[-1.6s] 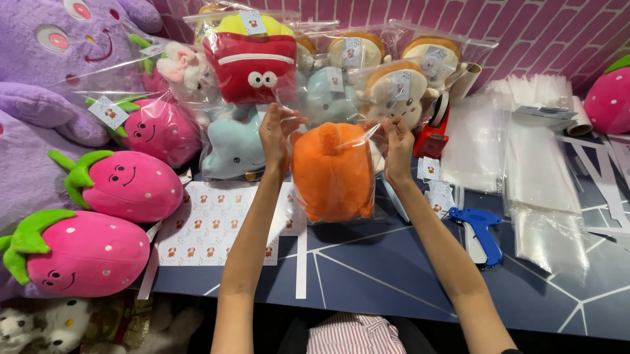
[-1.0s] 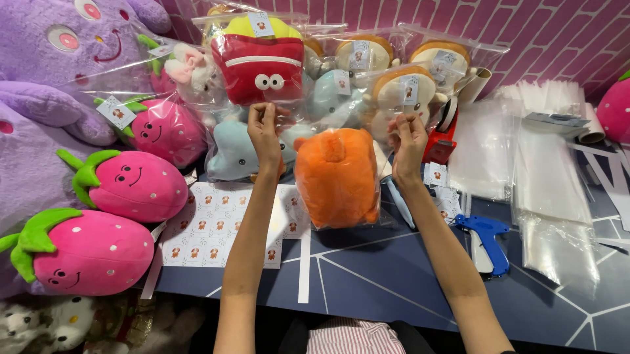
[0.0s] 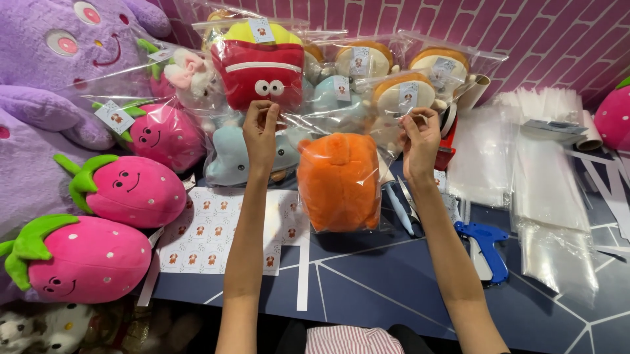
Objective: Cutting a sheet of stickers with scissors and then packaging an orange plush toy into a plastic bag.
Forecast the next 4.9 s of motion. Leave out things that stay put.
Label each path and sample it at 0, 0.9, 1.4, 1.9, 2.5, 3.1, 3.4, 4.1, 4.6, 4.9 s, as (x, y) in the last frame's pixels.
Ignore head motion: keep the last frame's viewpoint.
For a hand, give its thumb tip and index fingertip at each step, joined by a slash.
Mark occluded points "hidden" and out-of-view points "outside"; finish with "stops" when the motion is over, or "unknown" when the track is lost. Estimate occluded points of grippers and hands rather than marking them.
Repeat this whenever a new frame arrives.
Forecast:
left hand: (274, 105)/(277, 108) (277, 111)/(274, 96) (287, 117)/(289, 101) (299, 145)/(262, 113) (326, 186)/(319, 184) (331, 186)/(316, 172) (317, 166)/(305, 160) (342, 166)/(328, 144) (298, 136)/(312, 131) (300, 121)/(303, 126)
right hand: (407, 116)/(415, 112) (405, 120)/(412, 94) (419, 116)/(406, 106) (369, 146)/(379, 128) (369, 153)/(377, 139) (378, 160)/(388, 145) (375, 160)/(377, 145) (383, 136)/(374, 127) (386, 133)/(383, 130) (389, 132)/(388, 135)

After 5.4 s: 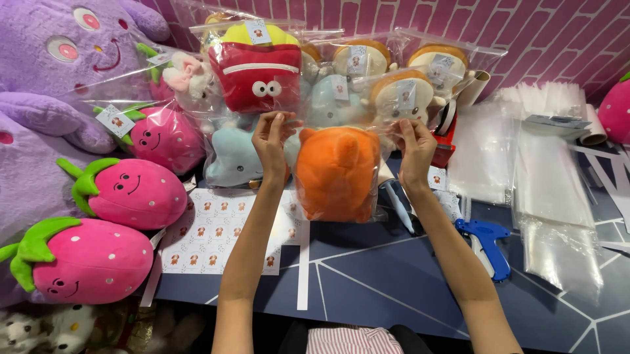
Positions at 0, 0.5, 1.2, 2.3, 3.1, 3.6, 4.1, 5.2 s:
clear plastic bag: (339, 164) (336, 161) (338, 158) (345, 178) (331, 162) (331, 159) (333, 164) (336, 159)
left hand: (280, 114)/(287, 115) (270, 111)/(282, 113) (270, 108)/(281, 111) (380, 163)/(365, 148) (282, 126)/(284, 124) (264, 120)/(266, 116) (267, 113)/(269, 112) (275, 109)/(276, 107)
right hand: (404, 120)/(396, 123) (408, 115)/(396, 115) (412, 115)/(402, 118) (396, 143)/(360, 144) (387, 113)/(379, 99) (399, 111)/(396, 105) (394, 105)/(396, 107) (397, 113)/(394, 107)

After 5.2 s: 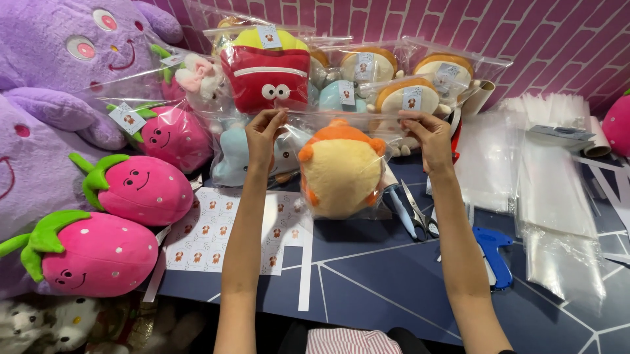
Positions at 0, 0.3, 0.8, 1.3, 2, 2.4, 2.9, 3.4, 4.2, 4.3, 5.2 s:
left hand: (285, 113)/(286, 111) (282, 114)/(282, 110) (281, 121)/(278, 114) (276, 127)/(275, 128) (291, 135)/(285, 121) (288, 127)/(281, 110) (289, 120)/(283, 115) (289, 123)/(283, 116) (282, 117)/(278, 109) (282, 118)/(278, 110) (276, 137)/(285, 137)
right hand: (404, 119)/(401, 114) (407, 121)/(409, 111) (412, 121)/(418, 119) (422, 125)/(420, 127) (413, 129)/(414, 122) (411, 121)/(409, 117) (412, 114)/(409, 115) (409, 118)/(407, 106) (406, 120)/(408, 111) (406, 121)/(406, 111) (411, 126)/(403, 127)

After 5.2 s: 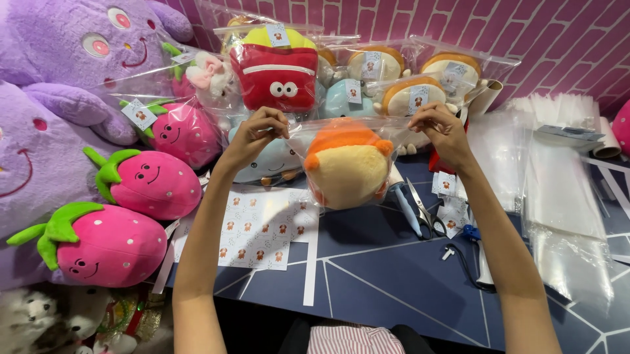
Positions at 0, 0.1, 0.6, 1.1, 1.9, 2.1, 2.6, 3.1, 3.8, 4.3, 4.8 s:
left hand: (282, 133)/(292, 132) (281, 132)/(293, 132) (280, 132)/(292, 138) (279, 134)/(288, 132) (281, 135)/(289, 142) (283, 146)/(286, 153) (284, 157)/(290, 163) (275, 158)/(290, 160) (268, 138)/(280, 141) (269, 146)/(293, 144) (278, 151)/(302, 147)
right hand: (417, 123)/(409, 124) (417, 123)/(408, 125) (415, 126)/(405, 130) (412, 128)/(406, 129) (416, 133)/(413, 134) (409, 142)/(408, 147) (407, 151)/(401, 155) (406, 149)/(401, 152) (413, 126)/(406, 122) (408, 142)/(403, 143) (406, 142)/(389, 141)

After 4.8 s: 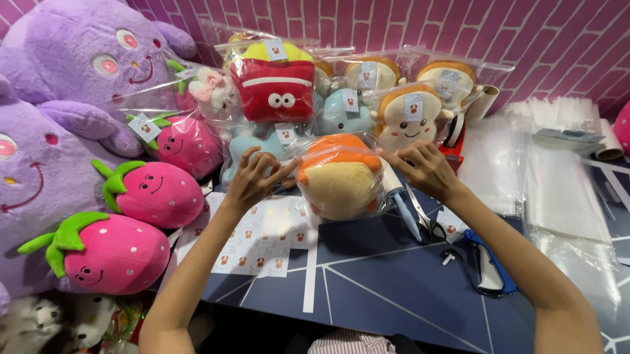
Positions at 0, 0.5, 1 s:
left hand: (275, 164)/(298, 160) (279, 175)/(300, 164) (328, 162)/(328, 144)
right hand: (400, 152)/(383, 152) (396, 164)/(379, 160) (388, 181)/(379, 162)

